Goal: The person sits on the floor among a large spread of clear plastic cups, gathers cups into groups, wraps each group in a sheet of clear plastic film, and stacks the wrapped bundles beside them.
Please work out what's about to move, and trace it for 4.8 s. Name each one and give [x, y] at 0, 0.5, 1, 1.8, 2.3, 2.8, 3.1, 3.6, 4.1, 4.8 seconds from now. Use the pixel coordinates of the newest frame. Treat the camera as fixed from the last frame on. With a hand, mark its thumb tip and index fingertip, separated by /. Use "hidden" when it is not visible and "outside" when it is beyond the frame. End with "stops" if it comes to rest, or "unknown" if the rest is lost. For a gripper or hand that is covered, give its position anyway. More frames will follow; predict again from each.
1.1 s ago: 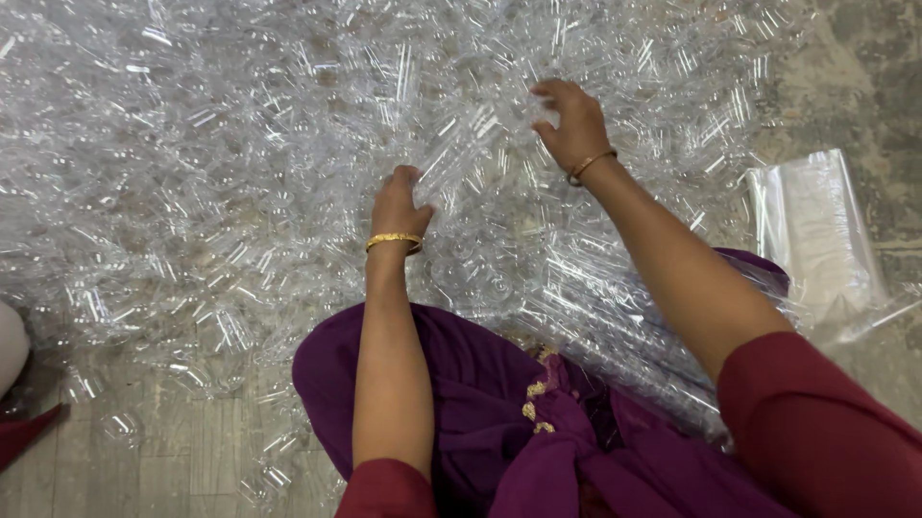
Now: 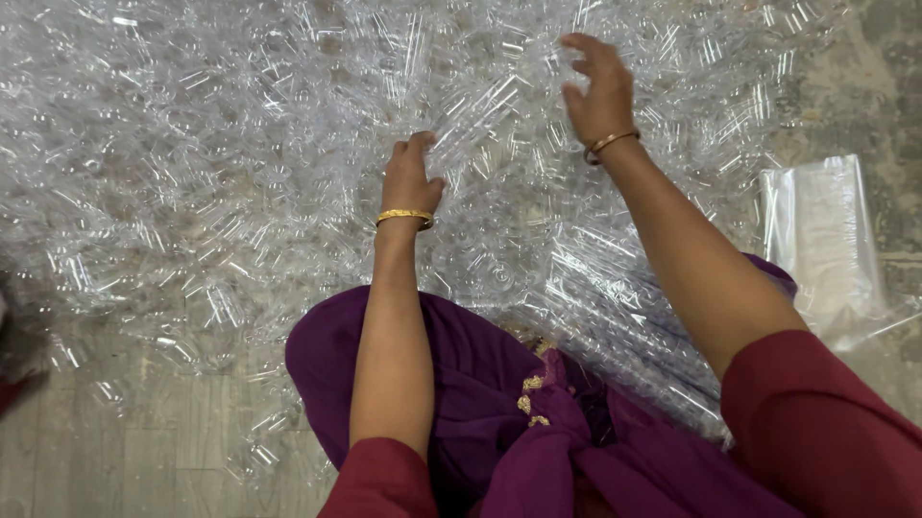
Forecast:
stack of clear plastic cups: [473, 115] [467, 122] [488, 72] [482, 72] [509, 67] [524, 53] [528, 62] [526, 63] [498, 49] outside
left hand: [441, 181]/[429, 135] [427, 184]/[417, 140] [453, 171]/[431, 121] [497, 170]/[462, 92] [502, 175]/[474, 100] [501, 185]/[480, 111] [494, 185]/[482, 112] [503, 182]/[486, 108] [485, 182]/[472, 103] [826, 419]/[841, 399]
right hand: [563, 91]/[560, 42] [547, 126]/[561, 92] [548, 51]/[566, 18] [519, 190]/[519, 139] [512, 193]/[499, 144] [527, 155]/[554, 69] [547, 136]/[551, 86] [588, 75]/[598, 28] [514, 191]/[533, 139] outside

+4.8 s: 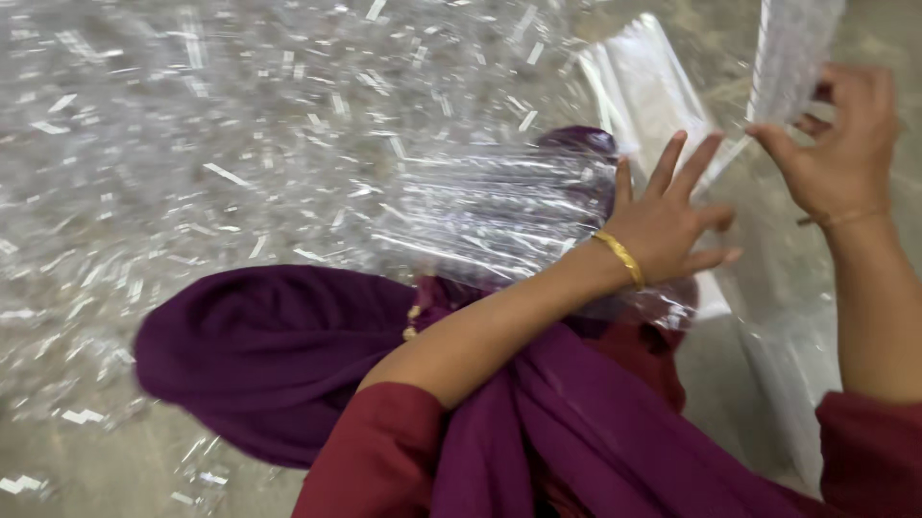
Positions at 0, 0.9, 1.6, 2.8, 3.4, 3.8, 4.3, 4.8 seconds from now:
stack of clear plastic cups: [792, 52] [747, 218] [616, 148] hidden hidden hidden hidden hidden
clear plastic bag of cup stacks: [504, 213] [490, 203] [530, 188] [593, 92] [697, 485] [549, 270] [740, 240] [849, 407]
left hand: [691, 247]/[698, 225] [634, 152]/[653, 146] [807, 154]/[799, 152] unknown
right hand: [752, 135]/[806, 97] [779, 265]/[810, 237] [670, 198]/[697, 151] [870, 30]/[879, 33] outside/[916, 81] [646, 253]/[629, 247] [737, 286]/[783, 283] [839, 442]/[787, 420]

